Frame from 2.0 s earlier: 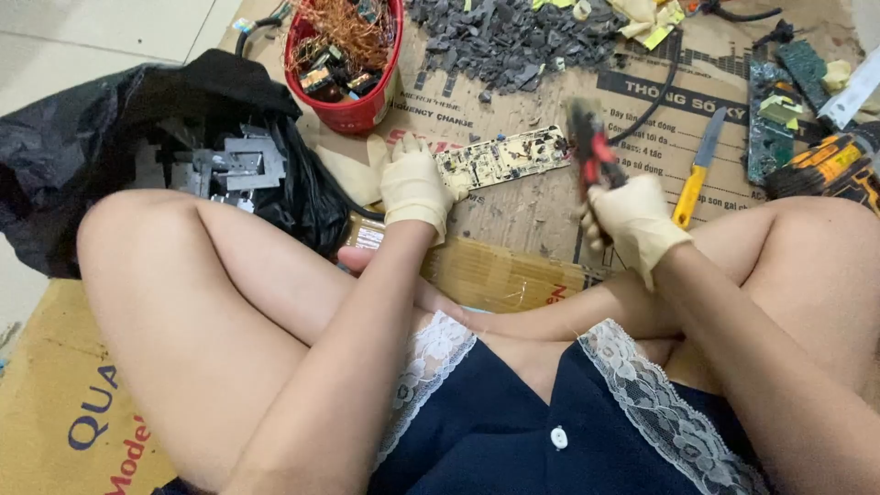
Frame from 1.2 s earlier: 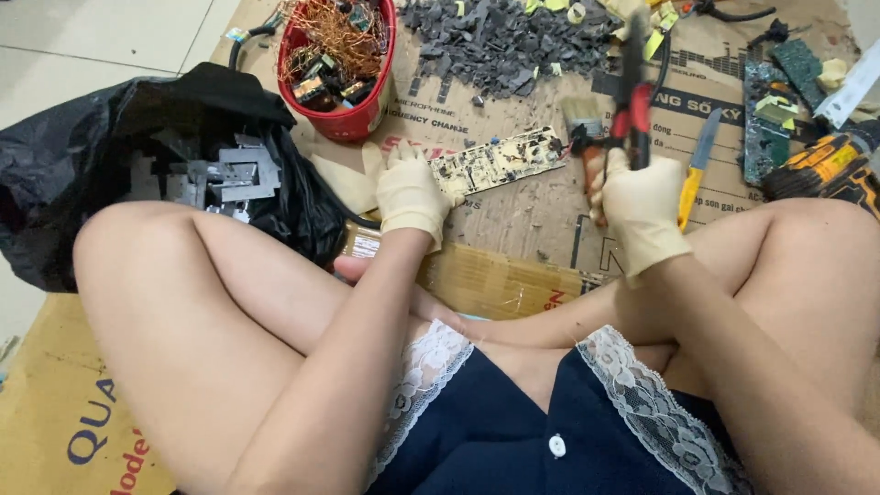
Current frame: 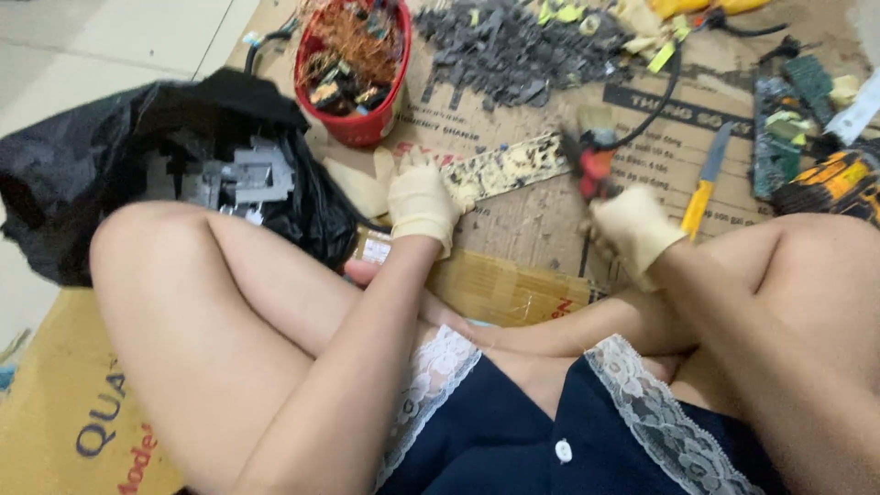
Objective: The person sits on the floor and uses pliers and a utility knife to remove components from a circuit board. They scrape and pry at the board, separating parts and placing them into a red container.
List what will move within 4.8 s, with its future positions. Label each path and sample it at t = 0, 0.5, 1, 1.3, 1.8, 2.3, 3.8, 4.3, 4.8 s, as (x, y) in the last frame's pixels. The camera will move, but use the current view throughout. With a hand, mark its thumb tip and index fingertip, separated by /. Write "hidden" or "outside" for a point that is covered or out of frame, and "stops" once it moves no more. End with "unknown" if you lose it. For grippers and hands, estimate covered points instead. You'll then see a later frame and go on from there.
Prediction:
red and black pliers: (588, 179) (644, 102) (584, 162) (584, 169) (619, 119) (596, 134) (595, 150) (605, 154) (673, 176)
right hand: (589, 201)/(588, 221) (629, 148)/(610, 170) (578, 192)/(598, 209) (602, 216)/(602, 215) (610, 162)/(604, 187) (601, 173)/(614, 185) (582, 185)/(587, 207) (600, 197)/(603, 211) (672, 170)/(669, 185)

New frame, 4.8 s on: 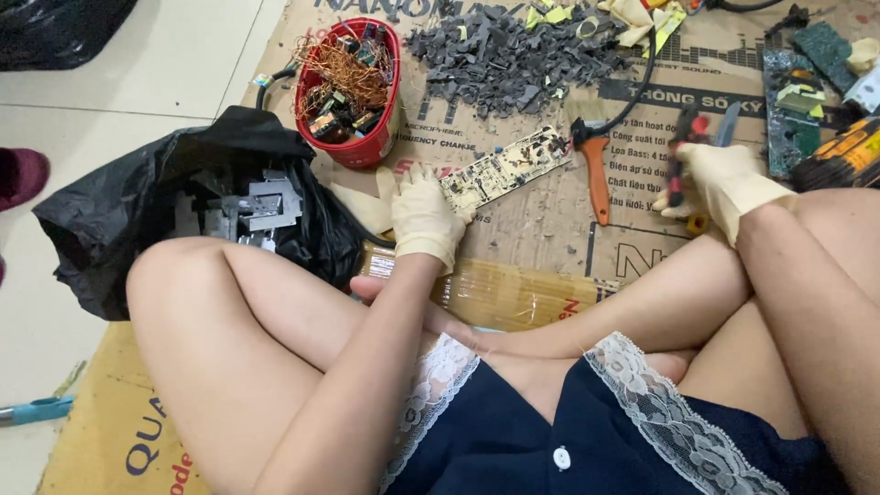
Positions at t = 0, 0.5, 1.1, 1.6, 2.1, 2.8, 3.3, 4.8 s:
cream circuit board: (480, 182) (484, 169) (494, 177) (516, 140) (451, 108) (461, 103) (452, 118) (441, 131)
red and black pliers: (683, 154) (669, 157) (664, 166) stops
orange-handled paintbrush: (593, 151) (593, 151) (593, 151) (623, 95) (669, 134) (554, 114) (483, 168) (615, 219)
left hand: (469, 209)/(425, 165) (475, 213)/(426, 177) (462, 179)/(443, 190) (476, 147)/(457, 156) (403, 123)/(395, 127) (417, 134)/(414, 139) (409, 145)/(408, 147) (406, 166)/(406, 168)
right hand: (681, 148)/(682, 163) (676, 148)/(684, 153) (618, 147)/(620, 146) (623, 116)/(624, 124) (685, 108)/(678, 116) (614, 98)/(589, 112) (493, 154)/(494, 151) (460, 155)/(460, 156)

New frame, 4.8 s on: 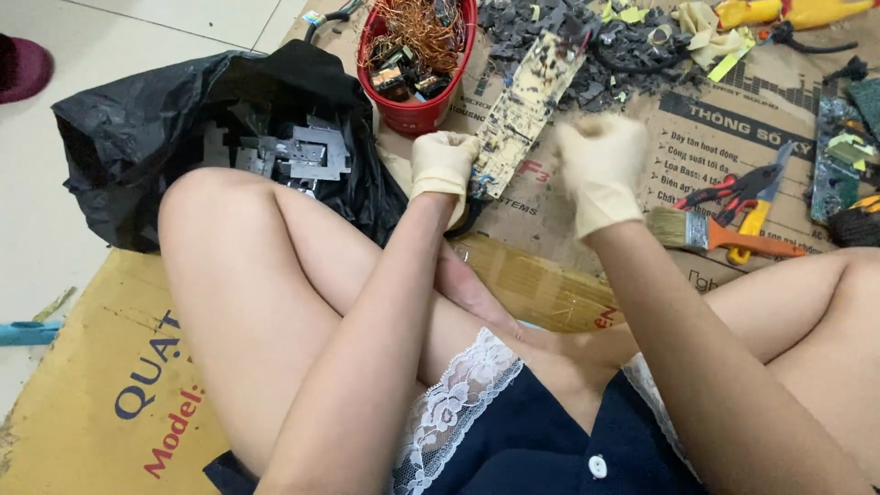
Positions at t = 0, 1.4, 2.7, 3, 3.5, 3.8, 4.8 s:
orange-handled paintbrush: (715, 235) (765, 159) (698, 185) (789, 152) (722, 223) (636, 184) (670, 142)
left hand: (478, 142)/(475, 145) (474, 133)/(477, 131) (480, 133)/(485, 130) (481, 133)/(485, 131) (480, 132)/(484, 128) (486, 122)/(479, 123) (486, 122)/(477, 125)
right hand: (560, 141)/(559, 142) (766, 194)/(771, 161) (716, 156)/(715, 162) (796, 117)/(779, 135) (732, 193)/(739, 193) (635, 180)/(627, 171) (664, 154)/(646, 136)

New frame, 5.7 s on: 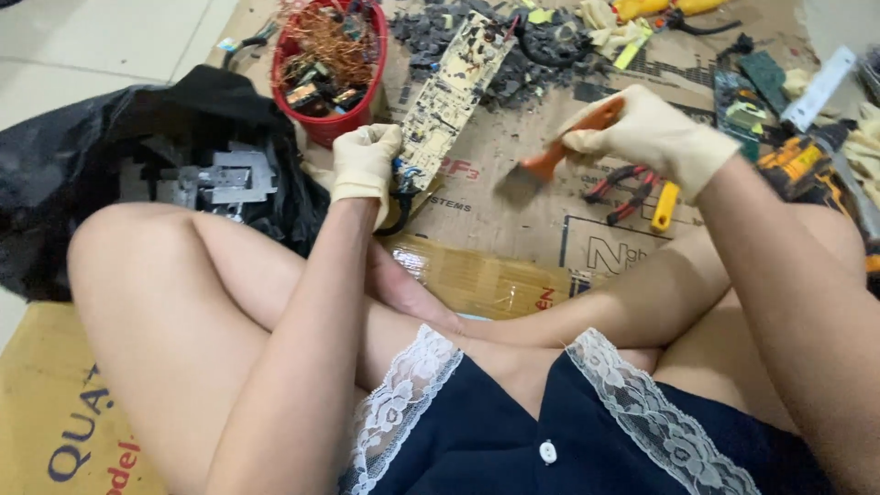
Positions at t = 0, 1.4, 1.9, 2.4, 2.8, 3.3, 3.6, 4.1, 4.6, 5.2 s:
cream circuit board: (447, 104) (479, 170) (490, 179) (492, 189) stops
orange-handled paintbrush: (554, 154) hidden (610, 144) stops
thick black cable with red wire tip: (553, 60) (553, 60) (587, 126) (603, 157) (653, 168) (658, 171) (662, 170) (661, 171) (665, 171) (639, 185)
left hand: (395, 132)/(400, 131) (516, 169)/(491, 151) (499, 162)/(500, 157) (503, 171)/(504, 166) (502, 172)/(503, 166) (497, 173)/(499, 169) (497, 172)/(498, 169) stops
right hand: (575, 146)/(560, 142) (594, 134)/(585, 120) (578, 151)/(579, 137) (579, 167)/(585, 170) (568, 166)/(562, 163) (552, 174)/(559, 171) (552, 173)/(560, 171) (549, 177)/(557, 172) (547, 178)/(553, 173) (642, 184)/(637, 176)

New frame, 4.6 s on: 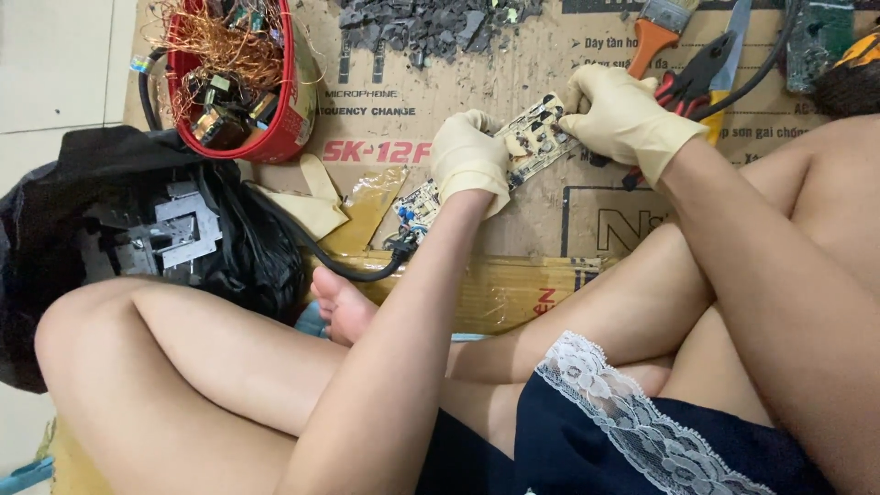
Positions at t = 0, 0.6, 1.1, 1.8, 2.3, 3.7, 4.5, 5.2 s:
cream circuit board: (488, 162) (490, 164) (488, 165) (477, 164) (486, 160) (496, 180) (494, 197) (505, 195)
red and black pliers: (687, 85) (687, 85) (687, 85) (687, 85) (687, 85) (687, 85) (749, 67) (610, 209)
thick black cable with red wire tip: (736, 92) (697, 118) (698, 113) (786, 89) (845, 107) (741, 98) (654, 161) (654, 161)
left hand: (497, 147)/(500, 143) (497, 147)/(501, 145) (493, 146)/(498, 145) (501, 137)/(491, 146) (510, 139)/(503, 137) (502, 169)/(507, 163) (509, 181)/(513, 175) (518, 171)/(521, 165)
right hand: (567, 123)/(575, 114) (710, 96)/(700, 85) (706, 81)/(709, 73) (664, 95)/(647, 96) (670, 94)/(670, 92) (668, 80)/(669, 85) (747, 10)/(730, 19) (717, 175)/(722, 148)

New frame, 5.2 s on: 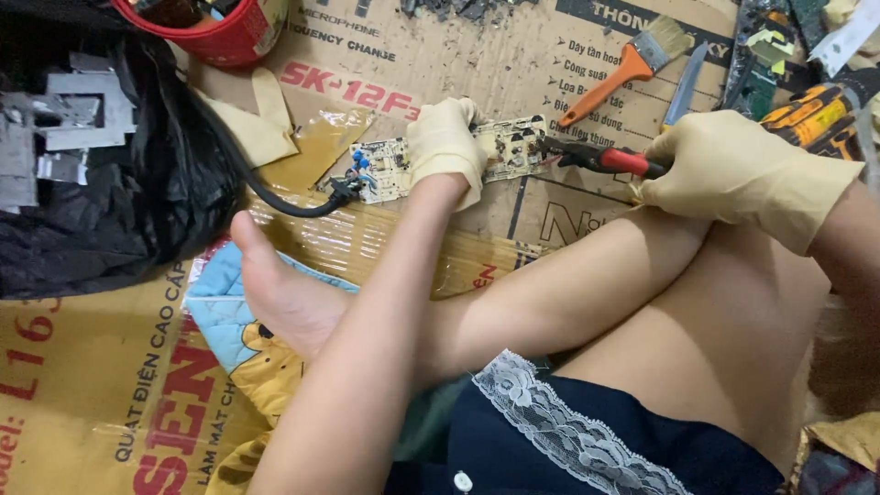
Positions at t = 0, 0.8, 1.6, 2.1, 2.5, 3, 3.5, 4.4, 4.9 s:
red and black pliers: (619, 161) (607, 142) (607, 148) (625, 133) (631, 146) (606, 154) (588, 163) (609, 168) (605, 127)
left hand: (472, 139)/(475, 135) (476, 142)/(477, 140) (477, 145)/(477, 143) (479, 145)/(479, 143) (481, 145)/(479, 144) (480, 144)/(477, 143) (476, 143)/(473, 141) (484, 158)/(481, 136) (483, 161)/(486, 138)
right hand: (651, 191)/(656, 173) (645, 165)/(653, 159) (643, 174)/(660, 151) (666, 163)/(658, 83) (658, 171)/(698, 171) (627, 176)/(648, 157) (597, 216)/(644, 196) (621, 204)/(615, 216) (644, 161)/(638, 164)

